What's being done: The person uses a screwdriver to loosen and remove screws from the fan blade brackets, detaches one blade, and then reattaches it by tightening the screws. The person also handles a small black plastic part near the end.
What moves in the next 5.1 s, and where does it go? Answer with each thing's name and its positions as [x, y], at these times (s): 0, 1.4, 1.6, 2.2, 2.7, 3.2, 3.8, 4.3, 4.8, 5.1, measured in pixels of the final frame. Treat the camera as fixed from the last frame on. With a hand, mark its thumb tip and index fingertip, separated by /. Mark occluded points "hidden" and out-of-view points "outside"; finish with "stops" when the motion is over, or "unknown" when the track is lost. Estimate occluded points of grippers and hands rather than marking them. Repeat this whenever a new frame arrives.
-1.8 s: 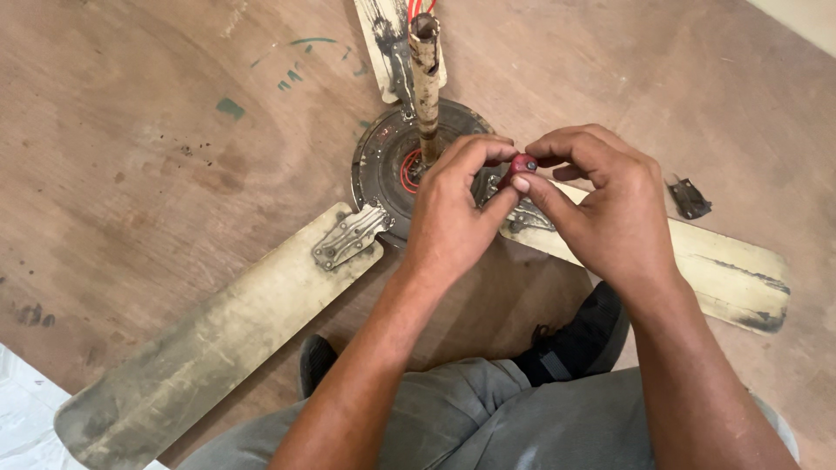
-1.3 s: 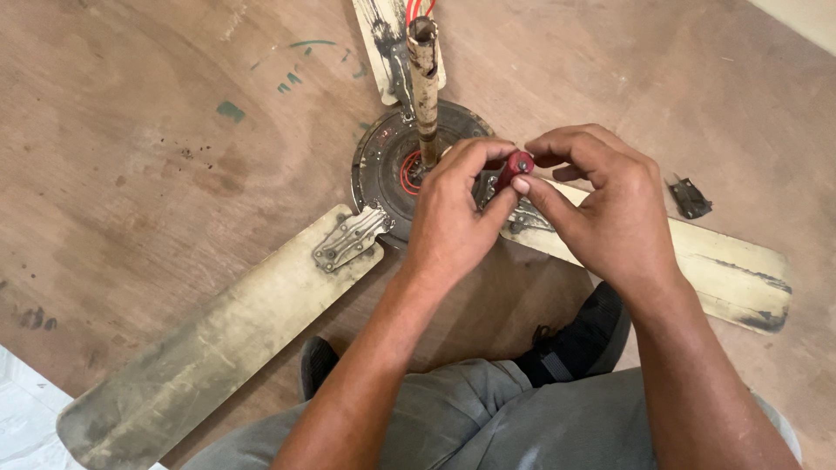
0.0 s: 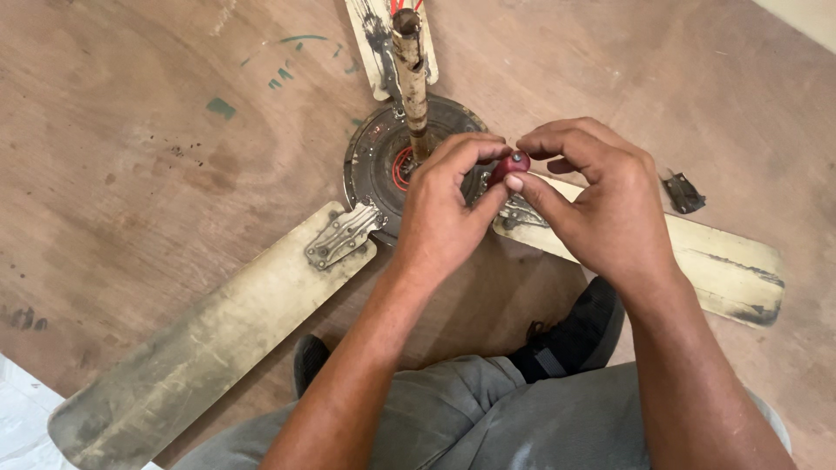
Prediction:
left hand: [510, 184]/[503, 149] [512, 179]/[501, 142] [513, 182]/[498, 149] [511, 182]/[503, 142] [510, 186]/[500, 152] [509, 190]/[502, 142] [423, 99]/[377, 24] [436, 120]/[424, 91] [432, 121]/[420, 115] [434, 121]/[421, 115]
right hand: [510, 180]/[520, 152] [514, 172]/[522, 146] [510, 176]/[522, 147] [510, 177]/[517, 147] [511, 179]/[520, 149] [510, 179]/[517, 149] [511, 184]/[516, 149] [512, 183]/[506, 145] [516, 181]/[511, 134] [513, 180]/[511, 149]

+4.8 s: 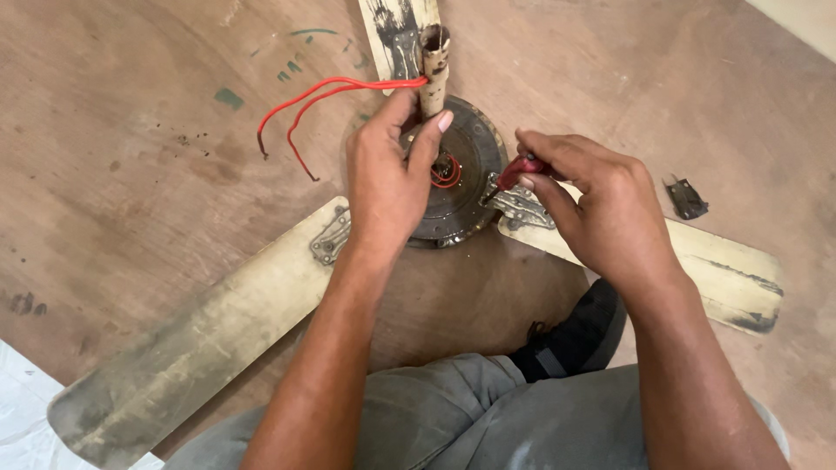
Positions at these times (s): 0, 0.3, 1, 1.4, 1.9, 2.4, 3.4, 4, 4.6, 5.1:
red-handled screwdriver: [515, 172] [512, 174] [514, 174] [514, 172] [514, 171] [515, 171] [537, 186] [556, 219] [546, 208] [551, 200]
left hand: [443, 118]/[432, 112] [446, 118]/[433, 112] [445, 123]/[432, 108] [444, 123]/[432, 111] [445, 124]/[432, 107] [445, 124]/[433, 102] [426, 248]/[402, 215] [309, 284]/[267, 245] [291, 284]/[267, 254] [288, 283]/[268, 249]
right hand: [526, 180]/[523, 133] [523, 178]/[522, 148] [527, 175]/[523, 136] [528, 180]/[524, 128] [532, 176]/[522, 131] [530, 175]/[526, 130] [550, 197]/[555, 145] [564, 238]/[579, 184] [563, 217]/[565, 178] [565, 209]/[577, 168]

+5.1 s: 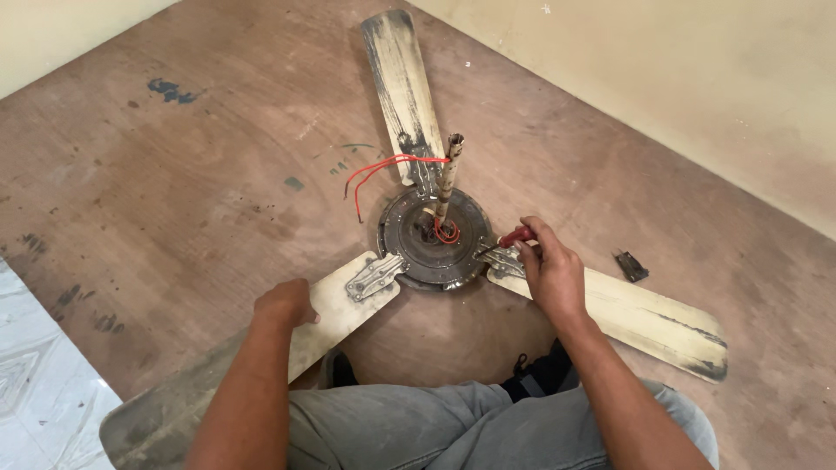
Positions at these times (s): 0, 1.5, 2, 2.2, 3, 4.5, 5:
right hand: [518, 245]/[522, 218] [516, 244]/[519, 203] [509, 241]/[520, 208] [510, 242]/[525, 198] [511, 237]/[519, 211] [512, 239]/[519, 204] [508, 238]/[519, 219]

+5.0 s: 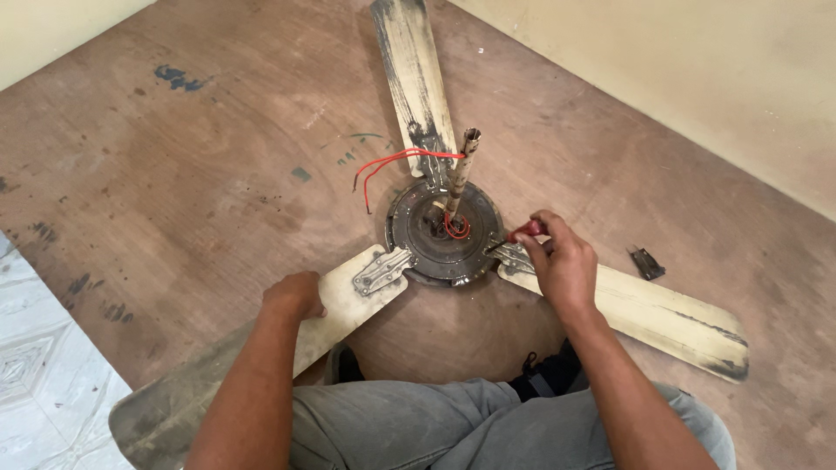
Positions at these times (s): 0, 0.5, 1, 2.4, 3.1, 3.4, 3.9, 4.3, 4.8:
right hand: [522, 235]/[534, 216] [523, 238]/[544, 195] [529, 239]/[538, 197] [530, 238]/[542, 194] [531, 240]/[540, 195] [527, 236]/[533, 205] [525, 237]/[539, 196] [522, 240]/[527, 212] [521, 239]/[534, 204]

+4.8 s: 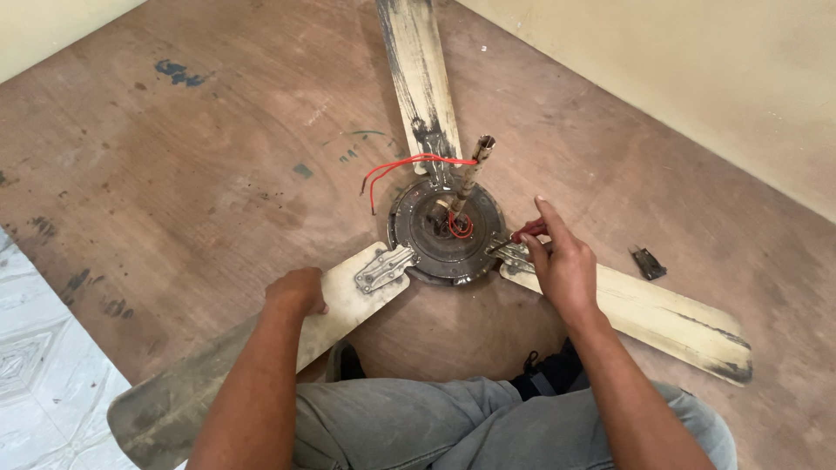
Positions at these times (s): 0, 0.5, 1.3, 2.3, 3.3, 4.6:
red-handled screwdriver: [525, 232] [522, 233] [525, 234] [537, 226] [522, 213] [518, 206]
left hand: [324, 313]/[318, 283] [325, 313]/[318, 283] [323, 311]/[318, 283] [325, 312]/[318, 282] [338, 315]/[321, 283] [469, 196]/[465, 168]
right hand: [525, 237]/[539, 201] [527, 238]/[532, 212] [526, 236]/[539, 217] [545, 227]/[553, 209] [528, 218]/[533, 178] [527, 205]/[529, 174]

